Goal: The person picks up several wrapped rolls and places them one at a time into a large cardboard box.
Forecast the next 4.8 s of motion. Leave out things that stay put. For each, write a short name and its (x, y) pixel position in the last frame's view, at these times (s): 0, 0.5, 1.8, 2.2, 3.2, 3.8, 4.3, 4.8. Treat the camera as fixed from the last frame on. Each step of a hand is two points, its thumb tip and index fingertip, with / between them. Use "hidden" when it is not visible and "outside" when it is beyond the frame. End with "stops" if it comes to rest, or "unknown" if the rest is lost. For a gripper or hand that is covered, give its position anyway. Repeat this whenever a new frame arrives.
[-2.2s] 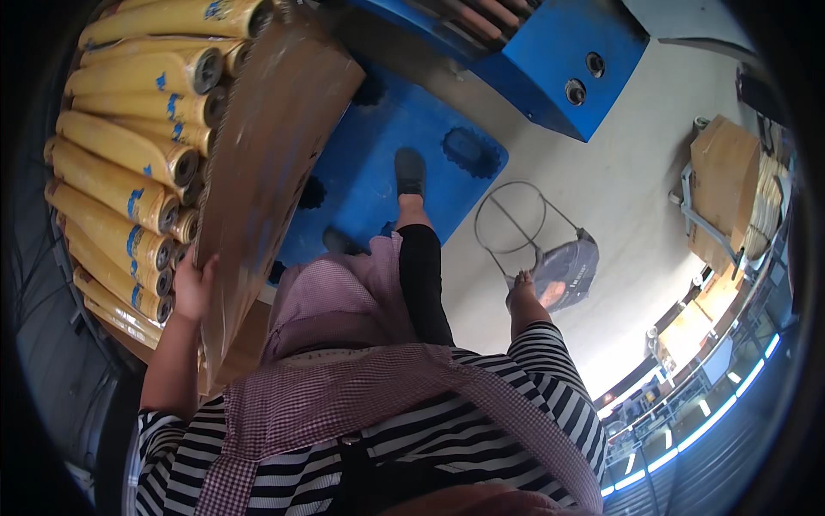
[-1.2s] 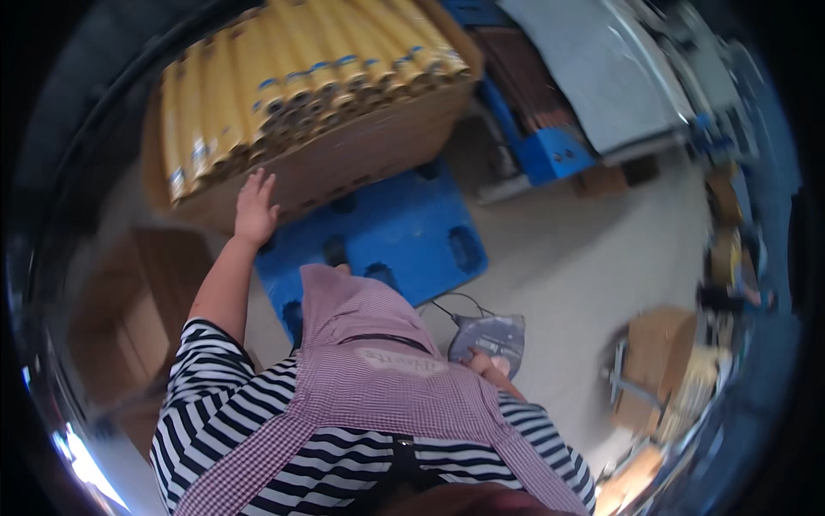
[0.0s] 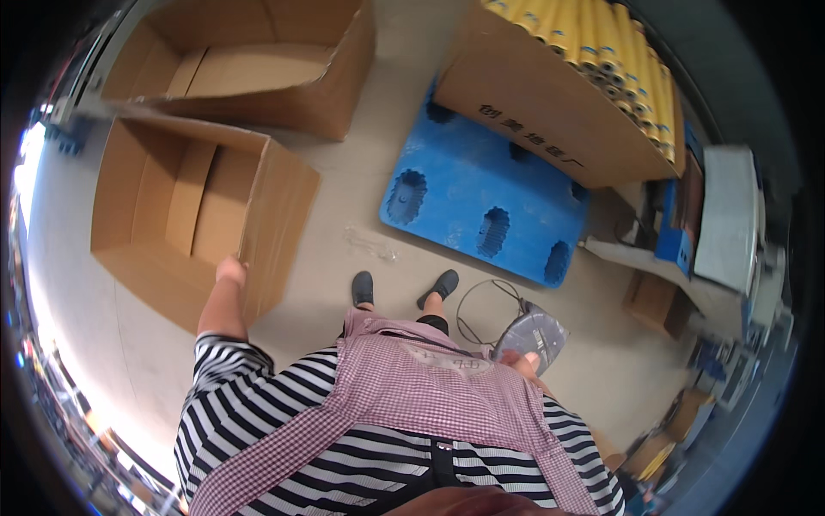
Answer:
large empty cardboard box: (204, 213) (274, 221) (587, 250) (581, 246) (583, 242) (567, 228) (550, 214) (558, 215)
left hand: (245, 266)/(237, 261) (277, 248)/(281, 236) (576, 359)/(588, 331) (458, 309)/(464, 299) (456, 265)/(457, 259) (448, 268)/(452, 260) (426, 267)/(431, 259) (431, 266)/(432, 257)
right hand: (500, 363)/(501, 356) (446, 346)/(450, 332) (594, 353)/(568, 340) (576, 314)/(571, 305) (581, 312)/(565, 304) (505, 403)/(504, 404) (501, 409)/(500, 407) (511, 403)/(511, 402)

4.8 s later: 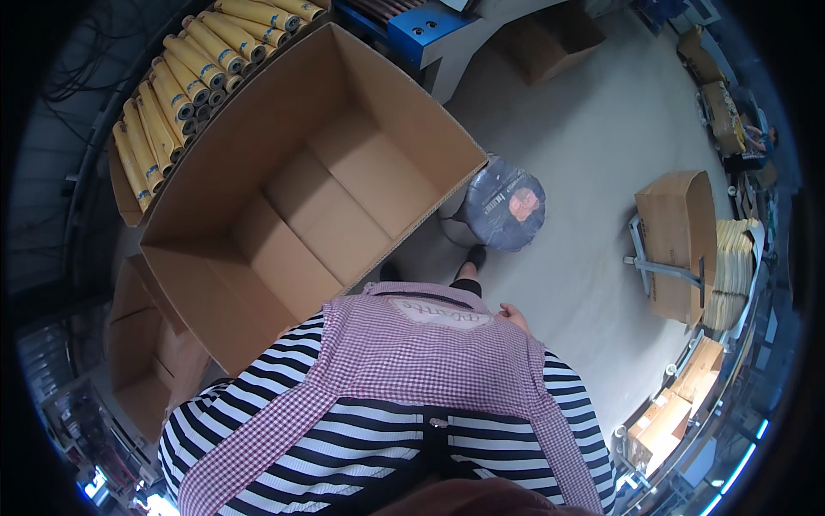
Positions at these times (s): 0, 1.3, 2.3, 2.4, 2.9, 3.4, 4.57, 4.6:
metal stool with gray padded seat: (499, 206) (499, 206) (499, 206) (499, 206) (499, 206) (511, 183) hidden hidden
large empty cardboard box: (309, 200) (332, 194) (336, 197) (350, 197) (335, 225) (296, 217) stops
left hand: (300, 337)/(299, 327) (361, 237)/(363, 234) (378, 207)/(370, 220) (384, 211)/(367, 230) (391, 259)/(372, 285) (360, 267)/(362, 263) (373, 263)/(370, 259) (372, 264)/(369, 260)
right hand: (493, 315)/(501, 307) (566, 211)/(568, 201) (604, 234)/(603, 228) (614, 223)/(612, 217) (588, 202)/(585, 195) (561, 200)/(559, 190) (488, 132)/(478, 130) (476, 129)/(468, 129)

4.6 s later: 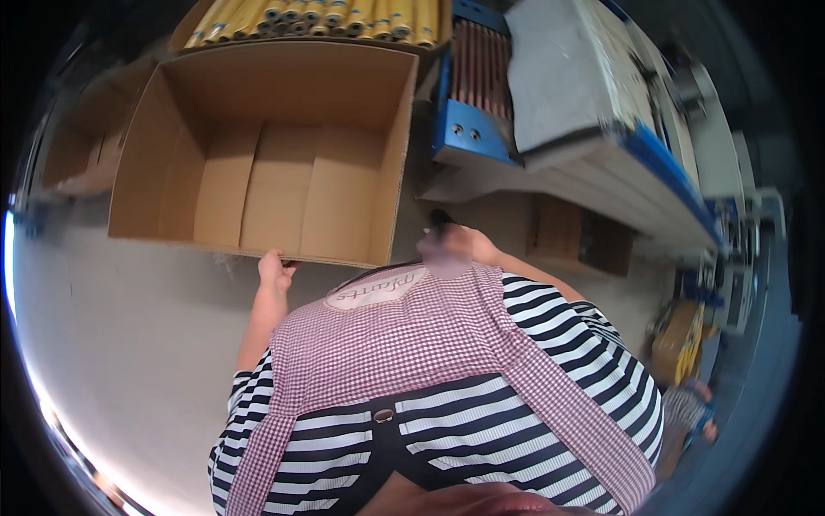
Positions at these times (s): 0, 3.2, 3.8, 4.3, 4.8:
large empty cardboard box: (273, 161) (303, 189) stops
left hand: (280, 249)/(282, 244) (362, 284)/(365, 276) (410, 261)/(402, 223) stops

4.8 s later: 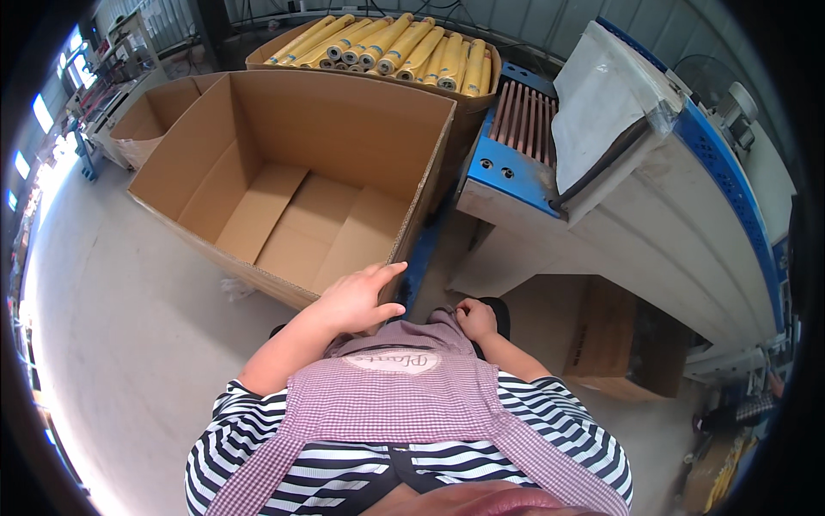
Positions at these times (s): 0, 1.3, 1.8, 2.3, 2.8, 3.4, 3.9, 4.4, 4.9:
large empty cardboard box: (303, 193) (303, 193) (303, 193) (303, 193) (303, 193) (298, 200) (290, 224) (284, 210) (295, 199)
left hand: (399, 311)/(401, 264) (383, 293)/(401, 266) (379, 292)/(400, 267) (379, 293)/(401, 270) (380, 290)/(401, 271) (387, 288)/(406, 273) (412, 327)/(429, 326) (426, 299)/(440, 308) (435, 296)/(449, 270)
right hand: (459, 310)/(459, 308) (459, 311)/(460, 308) (459, 311)/(461, 307) (459, 311)/(460, 308) (459, 310)/(461, 306) (445, 309)/(445, 300) (459, 285)/(458, 274) (456, 222)/(451, 219) (457, 222)/(452, 217)

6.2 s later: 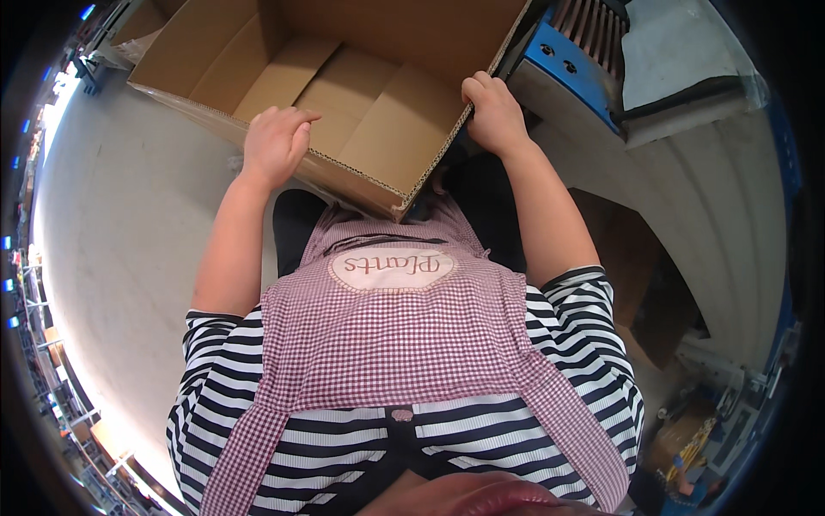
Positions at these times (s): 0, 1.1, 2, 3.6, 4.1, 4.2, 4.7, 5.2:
large empty cardboard box: (342, 84) (337, 78) (329, 65) (334, 67) (334, 69) (334, 67) (335, 66) (324, 63)
yellow wrapped roll: hidden hidden hidden (567, 4) outside hidden outside outside
left hand: (305, 126)/(315, 117) (313, 120)/(323, 113) (311, 128)/(323, 116) (312, 130)/(323, 114) (311, 135)/(320, 116) (311, 134)/(320, 115) (316, 131)/(322, 106) (169, 56)/(202, 33)
right hand: (480, 110)/(471, 98) (470, 165)/(485, 117) (471, 176)/(478, 155) (581, 14)/(586, 1) unknown

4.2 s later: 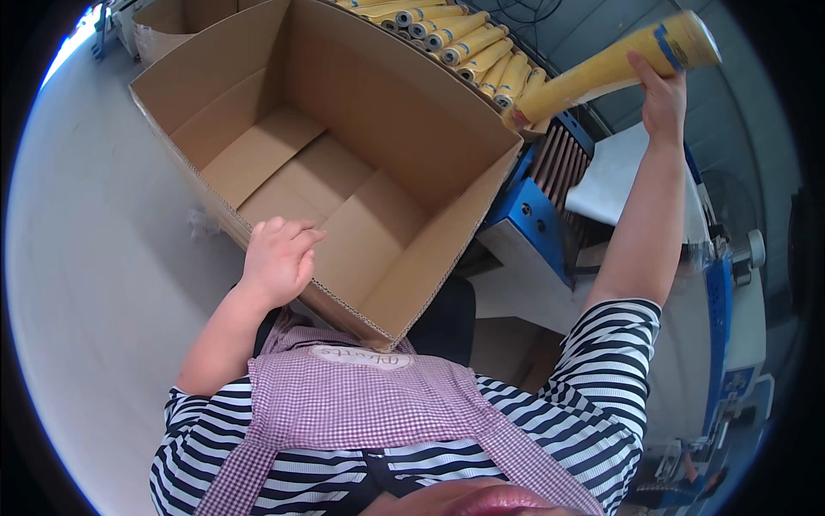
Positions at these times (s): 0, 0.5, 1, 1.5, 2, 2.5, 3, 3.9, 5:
yellow wrapped roll: (608, 71) (546, 77) (390, 127) (389, 147) (484, 36) hidden hidden hidden hidden
left hand: (308, 254)/(320, 237) (313, 253)/(322, 227) (190, 104)/(229, 92) (223, 87)/(241, 92) (345, 163)/(350, 122) (324, 227)/(324, 195) (328, 225)/(326, 197) (325, 195)/(328, 179) (345, 190)/(346, 185)
right hand: (631, 54)/(650, 42) (624, 124)/(610, 118) (567, 180)/(544, 144) (554, 183)/(540, 167) (564, 121)/(545, 112) (465, 62)/(455, 67) (423, 233)/(428, 206) (446, 207)/(441, 199) (463, 202)/(456, 195)

